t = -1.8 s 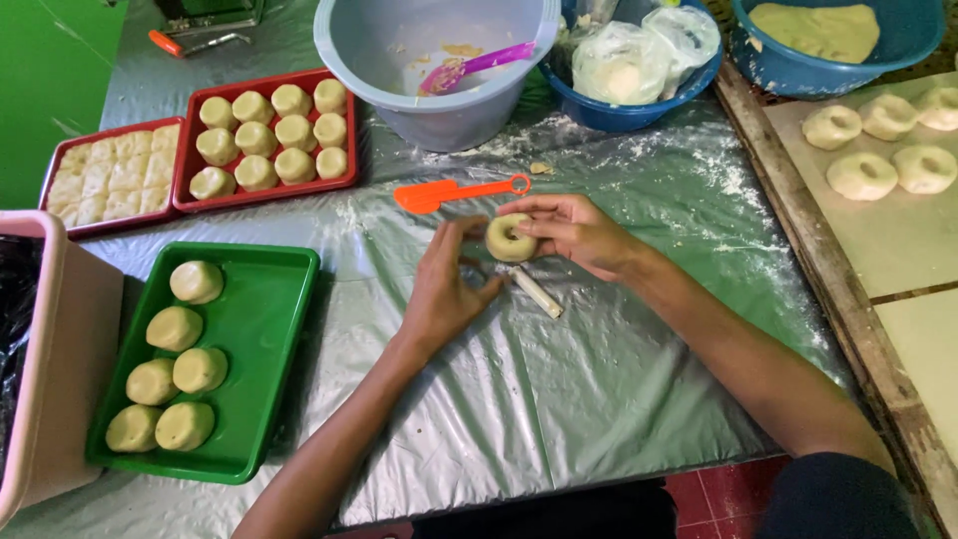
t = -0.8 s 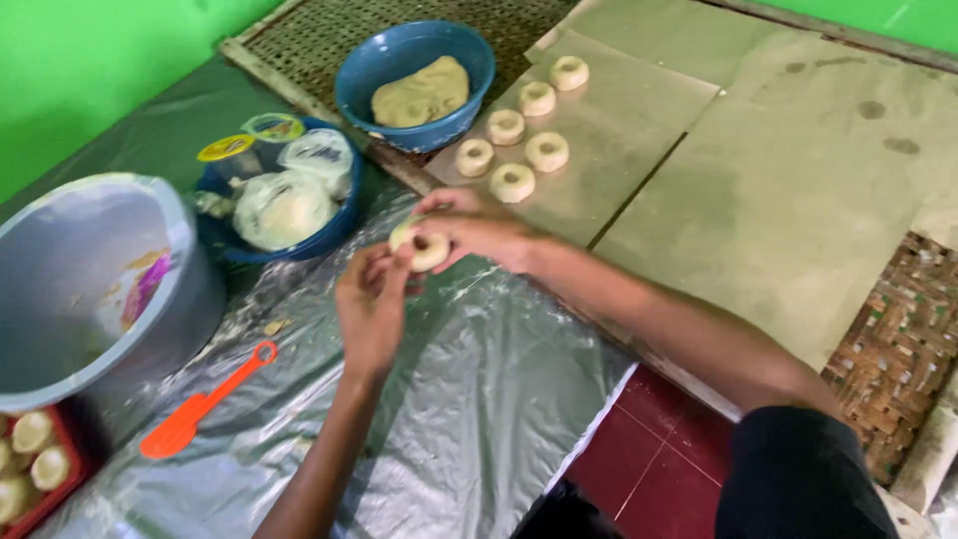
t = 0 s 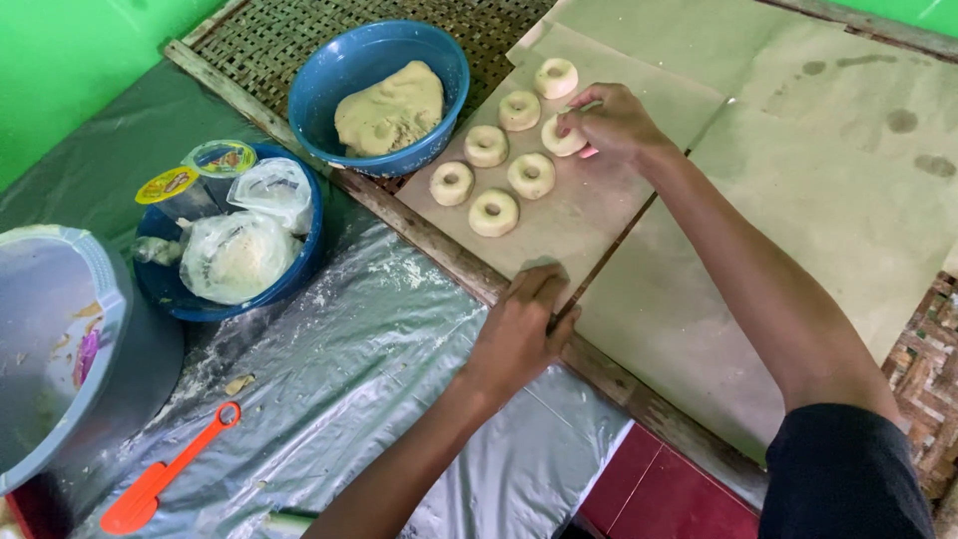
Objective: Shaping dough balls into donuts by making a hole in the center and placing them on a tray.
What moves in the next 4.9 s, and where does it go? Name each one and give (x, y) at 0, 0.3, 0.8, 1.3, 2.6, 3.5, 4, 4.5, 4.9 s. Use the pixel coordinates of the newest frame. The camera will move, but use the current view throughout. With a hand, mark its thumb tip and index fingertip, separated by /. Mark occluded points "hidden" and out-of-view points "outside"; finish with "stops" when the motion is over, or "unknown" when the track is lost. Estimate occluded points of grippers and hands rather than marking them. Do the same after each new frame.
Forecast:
left hand: (571, 314)/(565, 286) (568, 311)/(565, 283) (571, 314)/(568, 286) (576, 318)/(566, 283) (239, 535)/(272, 489) outside/(254, 528) outside outside outside
right hand: (558, 122)/(565, 117) (558, 126)/(560, 114) (568, 129)/(566, 106) (565, 153)/(554, 147) outside outside outside outside outside/(142, 535)

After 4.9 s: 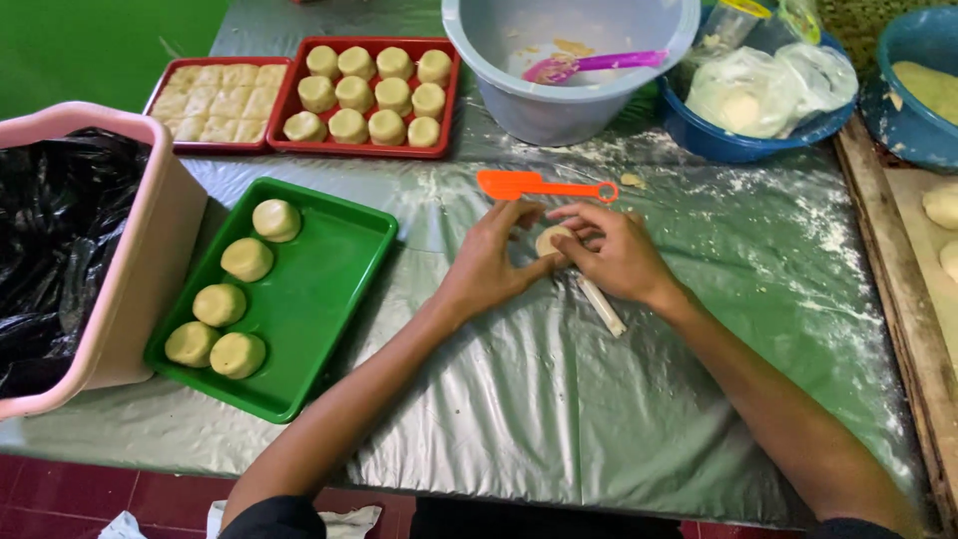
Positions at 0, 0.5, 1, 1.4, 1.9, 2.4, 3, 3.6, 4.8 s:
small white stick: (602, 305) (602, 305) (602, 305) (602, 305) (602, 305) (602, 305) (602, 305) (578, 234) (557, 227)
left hand: (557, 262)/(544, 207) (557, 262)/(542, 218) (561, 273)/(552, 224) (563, 273)/(552, 227) (564, 273)/(554, 223) (563, 276)/(548, 217) (562, 277)/(556, 220) stops
right hand: (557, 242)/(553, 214) (577, 249)/(566, 232) (568, 260)/(548, 211) (569, 265)/(551, 221) (565, 258)/(566, 201) (561, 266)/(558, 204) (577, 264)/(590, 245) (577, 232)/(569, 196) (562, 221)/(550, 196)

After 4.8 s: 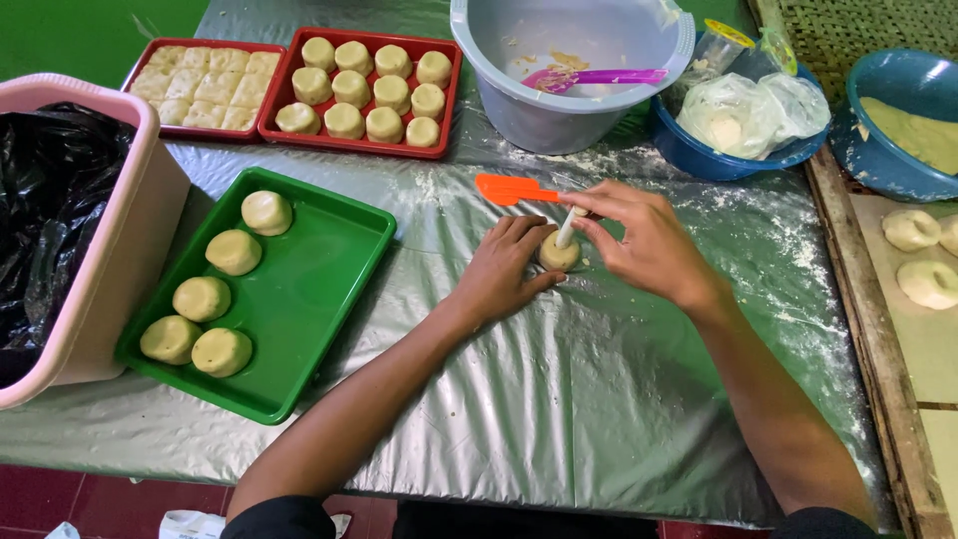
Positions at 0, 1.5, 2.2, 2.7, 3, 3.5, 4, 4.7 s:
right hand: (575, 222)/(564, 197) (576, 235)/(555, 209) (573, 237)/(551, 211) (572, 239)/(554, 220) (580, 241)/(565, 222) (574, 240)/(559, 223) (577, 238)/(567, 218) (576, 241)/(563, 225)

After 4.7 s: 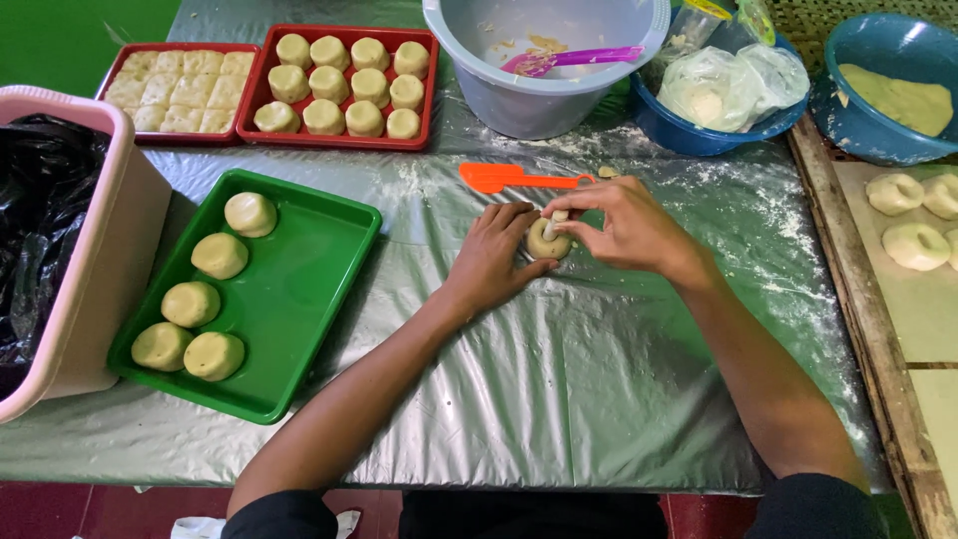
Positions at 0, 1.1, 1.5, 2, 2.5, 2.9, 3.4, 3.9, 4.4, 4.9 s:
small white stick: (554, 225) (560, 227) (561, 225) (571, 227) (565, 223) (565, 226) (566, 226) (563, 226) (609, 209) (609, 250)
right hand: (561, 225)/(547, 210) (559, 236)/(557, 221) (559, 235)/(552, 225) (560, 234)/(564, 225) (558, 235)/(559, 222) (560, 237)/(560, 227) (559, 234)/(557, 225) (559, 232)/(555, 223) (594, 199)/(597, 184) (591, 238)/(587, 230)

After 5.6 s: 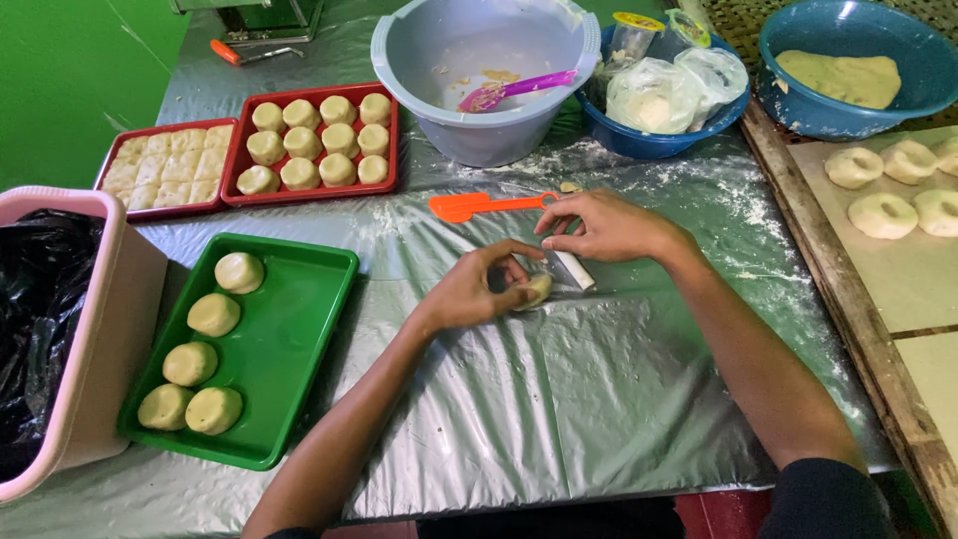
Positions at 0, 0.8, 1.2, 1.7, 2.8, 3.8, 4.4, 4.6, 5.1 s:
round dough piece: (531, 289) (497, 229) (493, 234) (490, 231) (491, 240) (629, 193) outside outside outside
small white stick: (572, 266) (562, 286) stops
left hand: (530, 298)/(540, 260) (482, 220)/(488, 202) (472, 225)/(482, 206) (469, 220)/(479, 199) (472, 232)/(482, 204) (596, 196)/(578, 179) (895, 367)/(913, 344) (902, 386)/(931, 365) (894, 384)/(917, 365)
right hand: (551, 245)/(545, 238) (497, 267)/(487, 202) (502, 272)/(483, 199) (502, 267)/(487, 196) (507, 242)/(487, 215) (618, 188)/(610, 169) outside outside outside

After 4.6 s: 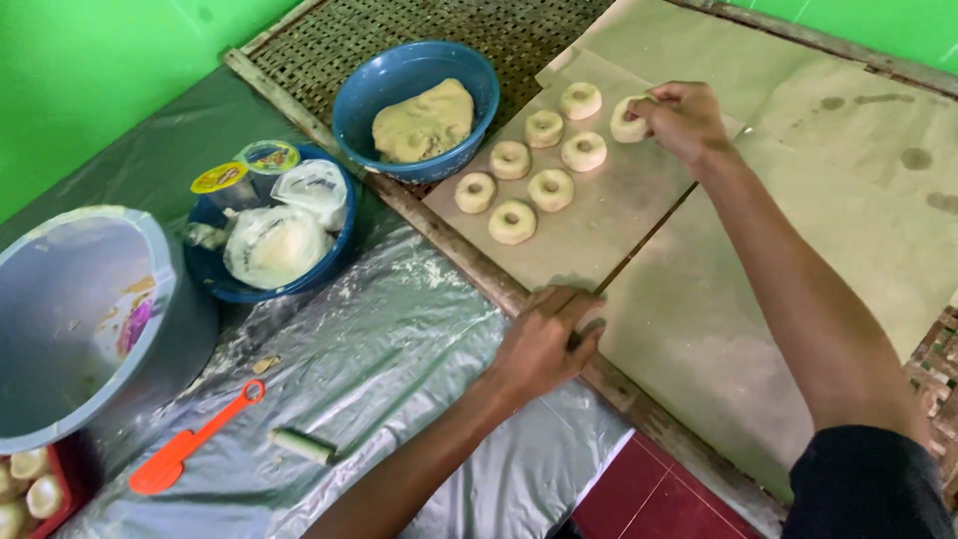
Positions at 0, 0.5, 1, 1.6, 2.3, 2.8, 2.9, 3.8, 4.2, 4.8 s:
round dough piece: (632, 120) (626, 119) (624, 115) (619, 115) (560, 155) hidden hidden hidden hidden hidden
round dough piece: outside outside outside outside outside outside outside outside outside (188, 489)
left hand: (596, 331)/(601, 302) (595, 328)/(599, 301) (594, 328)/(597, 299) (590, 326)/(591, 298) (461, 435)/(466, 425) outside outside outside outside outside
right hand: (632, 110)/(635, 103) (620, 113)/(622, 99) (627, 134)/(625, 97) (626, 115)/(608, 100) (447, 181)/(456, 183) outside outside outside outside outside/(118, 498)

